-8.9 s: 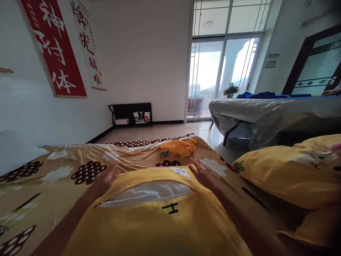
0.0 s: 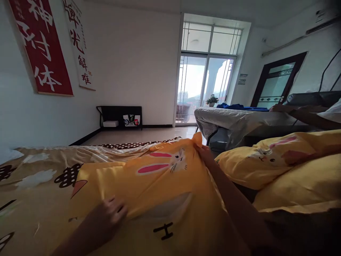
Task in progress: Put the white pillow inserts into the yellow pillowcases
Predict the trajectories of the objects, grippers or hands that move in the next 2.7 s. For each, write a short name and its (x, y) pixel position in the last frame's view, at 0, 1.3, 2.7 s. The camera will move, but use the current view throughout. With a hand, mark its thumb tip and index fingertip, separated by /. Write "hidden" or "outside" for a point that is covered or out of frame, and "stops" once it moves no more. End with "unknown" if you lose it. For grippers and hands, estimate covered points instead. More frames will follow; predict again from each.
yellow pillowcase with white pillow insert: (152, 210) (167, 202) (174, 198)
left hand: (116, 212)/(121, 219) (195, 121)/(192, 125) (194, 104)/(187, 113)

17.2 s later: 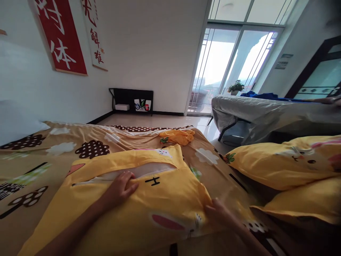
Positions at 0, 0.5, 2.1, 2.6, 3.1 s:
yellow pillowcase with white pillow insert: (136, 201) (134, 200) (135, 191) (137, 195) (136, 191)
left hand: (138, 184)/(136, 182) (134, 177)/(130, 183) (132, 163)/(127, 169) (135, 169)/(136, 171) (134, 159)/(133, 164)
right hand: (206, 207)/(209, 212) (216, 214)/(208, 203) (217, 208)/(211, 207) (219, 212)/(224, 221) unknown

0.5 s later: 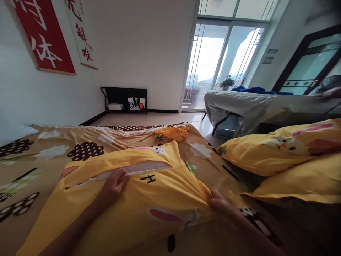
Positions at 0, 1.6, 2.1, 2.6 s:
yellow pillowcase with white pillow insert: (131, 198) (131, 189) (134, 192) (133, 189)
left hand: (130, 175)/(125, 182) (127, 161)/(121, 168) (130, 167)/(132, 169) (129, 158)/(128, 163)
right hand: (211, 203)/(203, 194) (210, 198)/(205, 197) (212, 201)/(217, 209) unknown

